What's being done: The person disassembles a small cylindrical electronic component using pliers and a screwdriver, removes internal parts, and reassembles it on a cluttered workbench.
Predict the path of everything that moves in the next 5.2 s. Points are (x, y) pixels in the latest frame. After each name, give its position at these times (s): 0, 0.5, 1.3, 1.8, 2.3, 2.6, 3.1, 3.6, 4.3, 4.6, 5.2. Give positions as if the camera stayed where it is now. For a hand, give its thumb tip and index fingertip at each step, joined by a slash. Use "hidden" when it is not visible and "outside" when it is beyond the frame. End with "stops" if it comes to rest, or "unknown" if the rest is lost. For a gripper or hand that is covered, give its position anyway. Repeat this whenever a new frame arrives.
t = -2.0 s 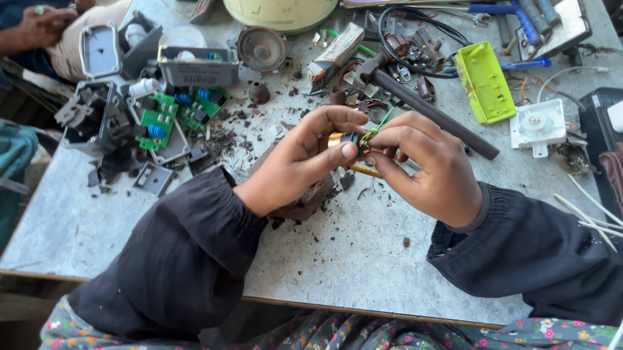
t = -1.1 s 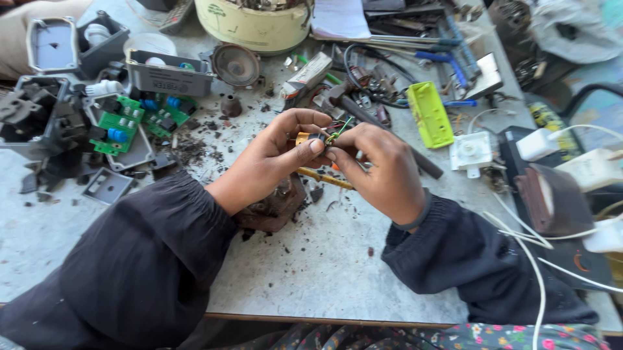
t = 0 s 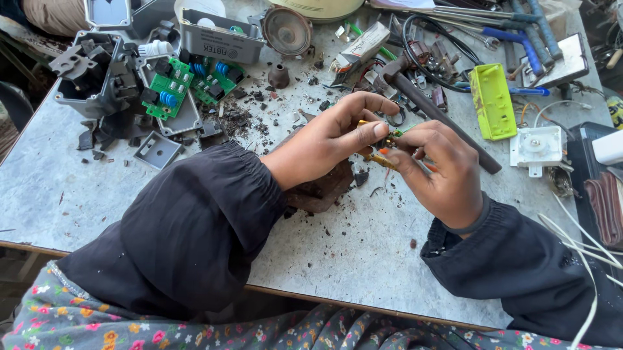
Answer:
brass and black cylindrical socket: (373, 132) (368, 119) (359, 112) (348, 106) (351, 114) (345, 122) (343, 117) (348, 127) (290, 54) (287, 54) (295, 58)
long screwdriver with yellow-sleeved shaft: (387, 162) (387, 162) (387, 162) (387, 162) (387, 162) (387, 162) (387, 162) (387, 162) (363, 145) (370, 111) (365, 119)
green and yellow wire scrap: (395, 134) (380, 117) (370, 111) (364, 104) (368, 112) (359, 120) (359, 115) (362, 115) (314, 43) (310, 48) (320, 58)
left hand: (381, 129)/(393, 107) (367, 100)/(385, 98) (355, 100)/(370, 100) (343, 90)/(360, 93) (346, 97)/(364, 105) (344, 103)/(355, 118) (343, 96)/(348, 104) (352, 108)/(354, 112) (284, 37)/(289, 42) (271, 34)/(289, 36) (281, 35)/(298, 41)
right hand: (391, 151)/(403, 143) (382, 133)/(385, 126) (368, 124)/(377, 116) (347, 163)/(355, 145) (370, 127)/(381, 102) (363, 126)/(370, 112) (361, 130)/(370, 120) (361, 134)/(368, 123) (360, 156)/(363, 138) (380, 121)/(364, 107) (378, 125)/(358, 116)

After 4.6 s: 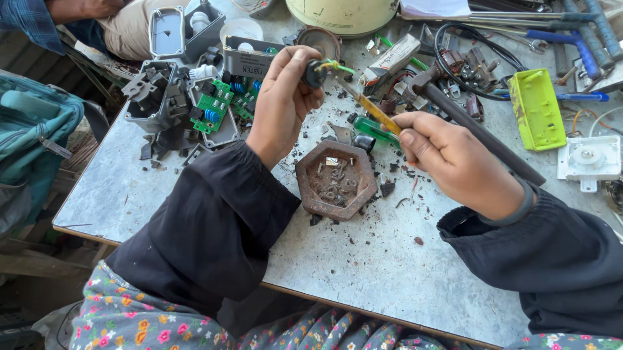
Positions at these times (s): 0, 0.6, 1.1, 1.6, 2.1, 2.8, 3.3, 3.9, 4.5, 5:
brass and black cylindrical socket: (312, 74) (319, 78) (318, 82) (320, 84) (323, 83) (336, 81) (368, 122) (373, 133) (371, 143) (365, 143)
long screwdriver with yellow-sleeved shaft: (394, 127) (390, 135) (398, 150) (393, 132) (395, 128) (395, 120) (413, 160) stops
green and yellow wire scrap: (335, 66) (343, 76) (336, 81) (337, 85) (339, 81) (357, 74) (397, 113) (390, 117) (384, 125) (382, 111)
left hand: (297, 56)/(314, 56) (304, 58)/(321, 61) (308, 62)/(319, 66) (310, 66)/(316, 68) (312, 66)/(317, 67) (326, 71)/(333, 66) (373, 122)/(374, 109) (376, 128)/(387, 118) (380, 134)/(380, 124) (372, 126)/(369, 111)
right hand: (405, 137)/(390, 122) (404, 140)/(384, 130) (402, 140)/(376, 143) (397, 146)/(391, 122) (400, 139)/(392, 117) (398, 131)/(404, 117) (398, 134)/(406, 126) (398, 142)/(400, 129) (388, 148)/(393, 136) (382, 154)/(393, 139)

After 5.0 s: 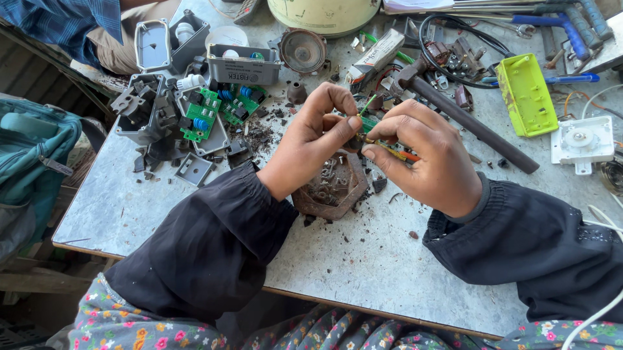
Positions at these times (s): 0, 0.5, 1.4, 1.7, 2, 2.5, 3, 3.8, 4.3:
brass and black cylindrical socket: (351, 141) (353, 142) (353, 141) (353, 141) (352, 142) (343, 132) (352, 139) (356, 121) (360, 129)
green and yellow wire scrap: (365, 109) (376, 120) (367, 129) (369, 128) (368, 129) (358, 125) (368, 128) (369, 137) hidden
left hand: (357, 123)/(353, 109) (361, 127)/(358, 122) (361, 125)/(363, 124) (361, 124)/(363, 124) (360, 125)/(362, 123) (344, 112)/(350, 105) (357, 126)/(357, 118) (353, 127)/(364, 106) (360, 139)/(368, 113)
right hand: (368, 151)/(377, 135) (369, 144)/(377, 135) (366, 151)/(373, 135) (368, 148)/(371, 133) (368, 149)/(374, 137) (365, 146)/(377, 122) (379, 135)/(381, 126) (376, 136)/(380, 117) (382, 139)/(386, 128)

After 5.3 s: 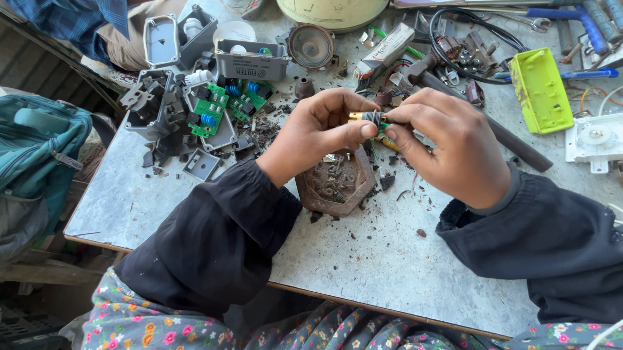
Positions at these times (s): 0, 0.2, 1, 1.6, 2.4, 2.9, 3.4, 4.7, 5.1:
brass and black cylindrical socket: (366, 119) (367, 127) (373, 129) (368, 116) (337, 111) (326, 189) (307, 212) (240, 200) (226, 203)
long screwdriver with yellow-sleeved shaft: (392, 146) (392, 146) (392, 146) (392, 146) (392, 146) (392, 146) (392, 146) (380, 213) (357, 260)
metal pliers: (476, 152) (476, 152) (476, 152) (454, 150) (435, 149) (444, 131) (469, 134) (459, 134) (459, 134)
left hand: (367, 130)/(374, 110) (369, 131)/(374, 126) (379, 153)/(381, 115) (374, 138)/(374, 104) (324, 93)/(346, 97) (304, 167)/(331, 169) (291, 188)/(312, 193) (209, 178)/(235, 188) (188, 182)/(216, 189)
right hand: (394, 131)/(391, 116) (392, 136)/(391, 124) (375, 150)/(375, 114) (377, 141)/(376, 111) (445, 156)/(443, 142) (462, 140)/(459, 130) (479, 137)/(482, 132) (450, 256)/(430, 226) (430, 287)/(404, 277)

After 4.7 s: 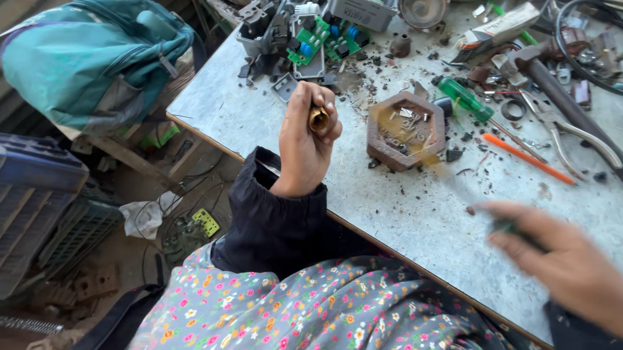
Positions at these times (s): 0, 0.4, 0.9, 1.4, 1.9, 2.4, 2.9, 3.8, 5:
brass and black cylindrical socket: (317, 119) (303, 118) (303, 122) (303, 124) (311, 125) (316, 115) (310, 118) (306, 117) (300, 112)
long screwdriver with yellow-sleeved shaft: (443, 173) (401, 212) (393, 222) (386, 224) (381, 227) (400, 200) (409, 185) (393, 200) (374, 207)
left hand: (298, 89)/(316, 105) (279, 88)/(300, 102) (277, 92)/(297, 107) (275, 93)/(295, 109) (286, 96)/(303, 112) (297, 100)/(308, 103) (291, 101)/(301, 100) (287, 101)/(296, 101) (281, 96)/(293, 98)
right hand: (497, 244)/(484, 212) (467, 263)/(440, 251) (470, 266)/(435, 267) (465, 272)/(429, 271) (455, 281)/(428, 275) (468, 269)/(461, 223) (505, 251)/(510, 209) (484, 257)/(475, 224) (468, 264)/(445, 263)

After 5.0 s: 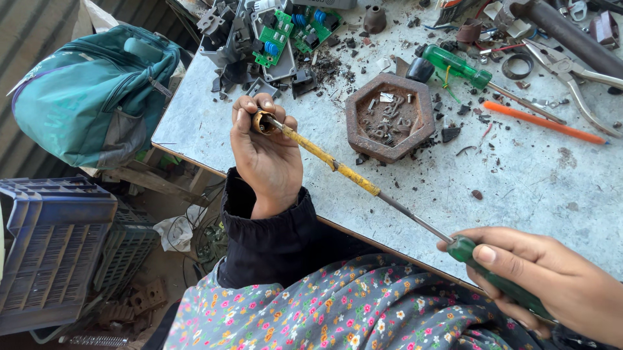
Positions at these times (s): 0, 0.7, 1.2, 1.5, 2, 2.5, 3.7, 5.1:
brass and black cylindrical socket: (264, 122) (268, 129) (270, 124) (271, 127) (271, 128) (268, 126) (270, 123) (278, 124)
long screwdriver with yellow-sleeved shaft: (382, 194) (386, 195) (395, 174) (391, 187) (392, 185) (392, 188) (395, 177) (392, 194)
right hand: (482, 249)/(461, 248) (485, 248)/(462, 237) (484, 247)/(479, 197) (494, 243)/(475, 220) (495, 252)/(485, 205) (499, 251)/(479, 217) (512, 244)/(492, 204) (491, 261)/(467, 225)

